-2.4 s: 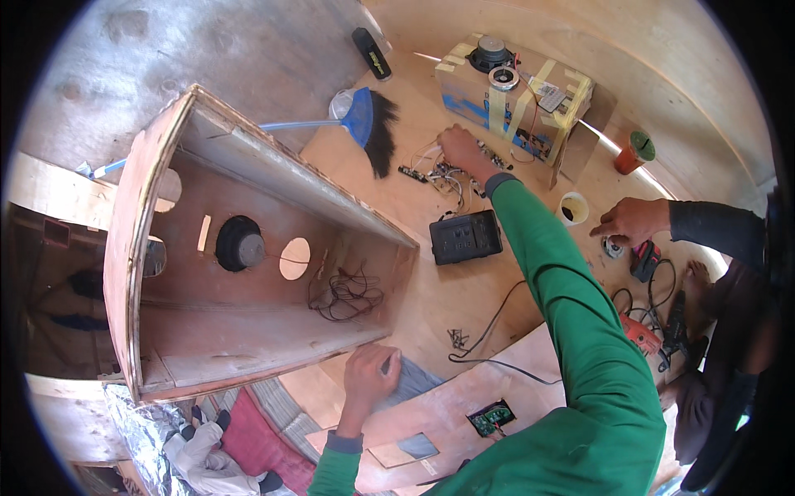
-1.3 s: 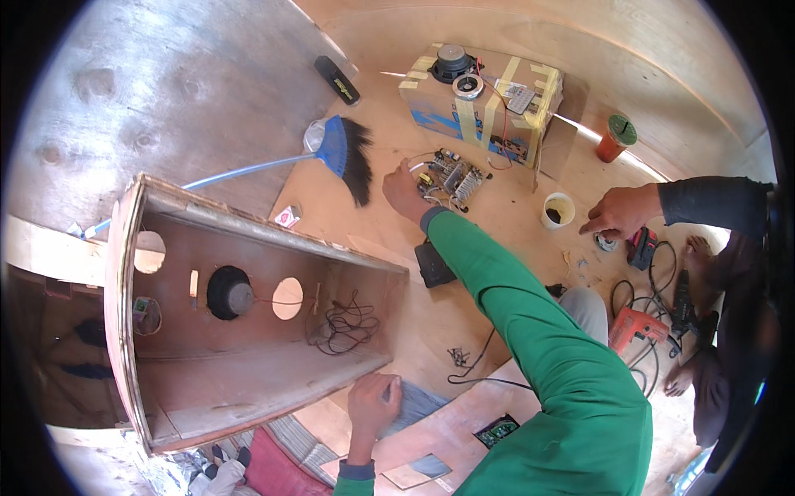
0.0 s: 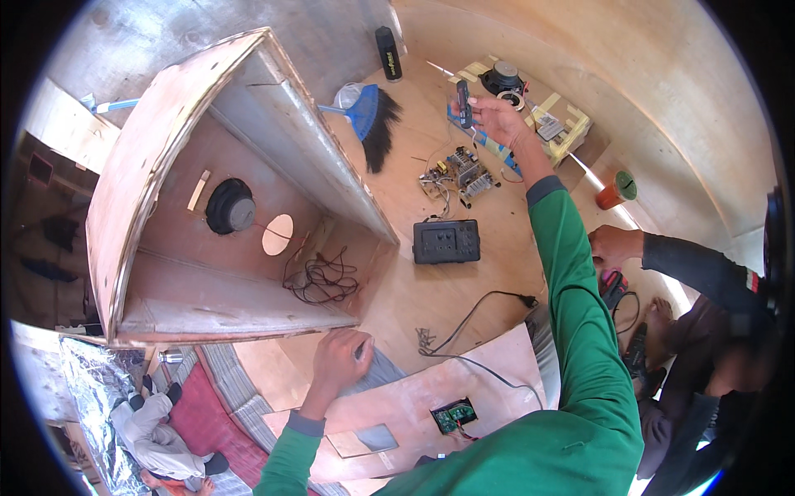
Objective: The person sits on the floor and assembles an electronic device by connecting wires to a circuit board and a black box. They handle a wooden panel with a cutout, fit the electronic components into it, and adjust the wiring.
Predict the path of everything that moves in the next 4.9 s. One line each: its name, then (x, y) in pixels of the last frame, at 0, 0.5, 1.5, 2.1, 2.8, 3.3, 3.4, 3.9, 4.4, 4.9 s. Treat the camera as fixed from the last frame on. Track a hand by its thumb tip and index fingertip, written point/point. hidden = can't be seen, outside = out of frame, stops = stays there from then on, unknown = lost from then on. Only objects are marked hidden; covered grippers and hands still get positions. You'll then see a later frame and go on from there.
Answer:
small circuit module with black faceplate: (463, 104) (453, 114) (434, 128) stops
right hand: (471, 98)/(457, 97) (459, 109)/(446, 106) (438, 124)/(433, 121) (432, 128)/(433, 124) stops

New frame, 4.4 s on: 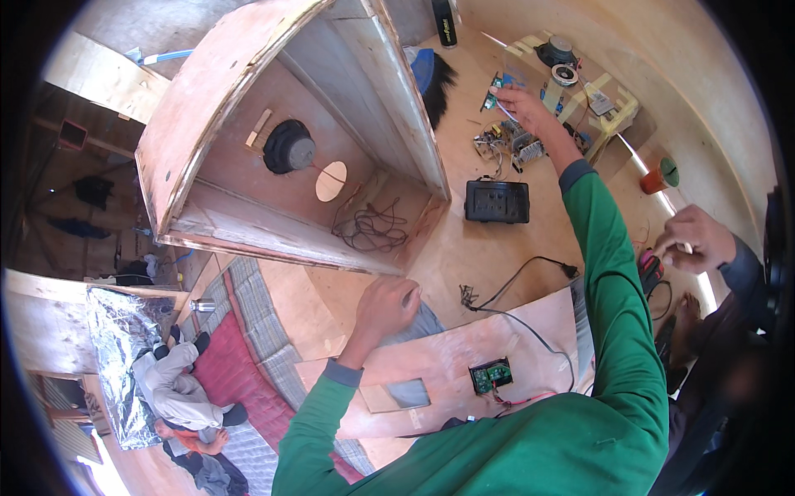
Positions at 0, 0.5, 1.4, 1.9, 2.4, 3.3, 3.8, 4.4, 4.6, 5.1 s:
small circuit module with black faceplate: (493, 92) (491, 95) (491, 101) (481, 110) (485, 108) (499, 118) (475, 118) (471, 136) (470, 143) (466, 159)
left hand: (417, 293)/(414, 291) (417, 292)/(414, 290) (420, 292)/(418, 288) (347, 116)/(292, 138) (307, 118)/(262, 144) (394, 206)/(334, 188) (416, 309)/(414, 293) stops
right hand: (490, 89)/(495, 91) (490, 91)/(491, 91) (486, 100)/(491, 102) (480, 108)/(489, 112) (484, 107)/(492, 110) (496, 114)/(501, 116) (476, 128)/(482, 125) (459, 154)/(457, 149) (459, 154)/(457, 150) (510, 201)/(510, 190)

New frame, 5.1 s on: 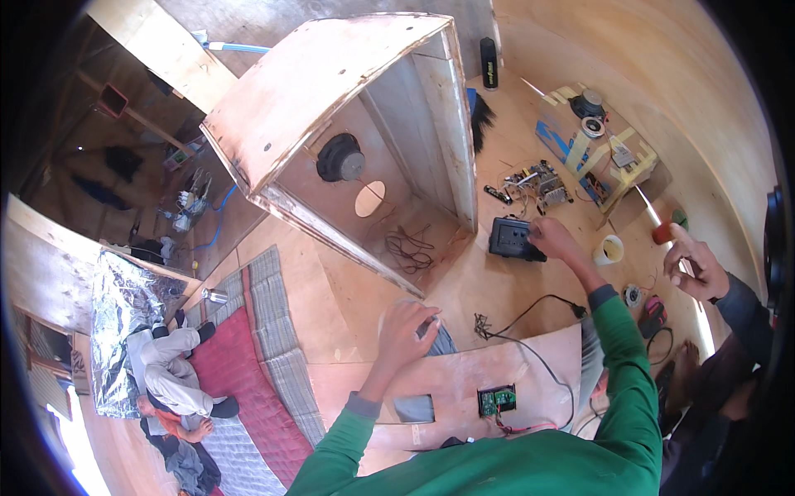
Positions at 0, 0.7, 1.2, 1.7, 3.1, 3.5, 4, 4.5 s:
left hand: (436, 323)/(436, 312) (432, 316)/(427, 306) (405, 312)/(406, 306) (208, 141)/(235, 87) (247, 161)/(294, 116) (249, 162)/(295, 116) (243, 162)/(293, 117) (212, 143)/(250, 100)
right hand: (530, 240)/(532, 230) (579, 319)/(584, 314) (585, 305)/(585, 302) (419, 227)/(392, 188) (383, 180)/(430, 153) (386, 172)/(421, 145) (387, 175)/(409, 153) (322, 200)/(325, 220)

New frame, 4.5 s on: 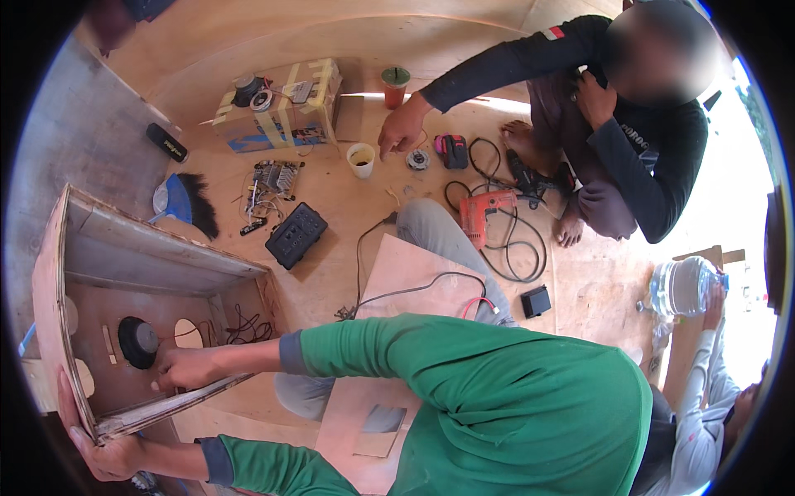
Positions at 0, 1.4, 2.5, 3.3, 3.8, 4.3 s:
right hand: (155, 387)/(175, 395) (165, 304)/(147, 298) (206, 359)/(192, 348) (176, 281)/(165, 272) (187, 318)/(170, 317) (396, 228)/(396, 218)

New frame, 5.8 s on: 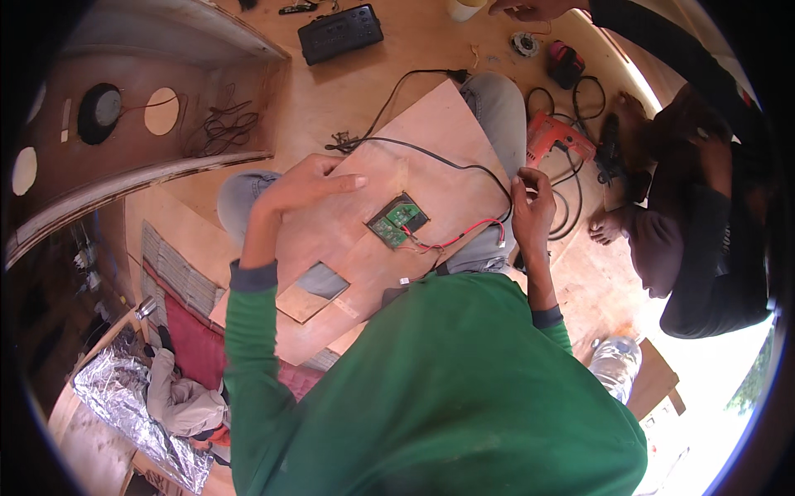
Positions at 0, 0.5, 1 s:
plywood panel with cutout and green circuit board: (379, 217) (372, 224) (348, 205)
black power cord with plug: (404, 144) (380, 143) (346, 146)
left hand: (362, 186)/(357, 182) (366, 189)/(373, 188) (314, 159)/(328, 154)
right hand: (518, 177)/(523, 169) (510, 181)/(511, 175) (520, 154)/(509, 149)

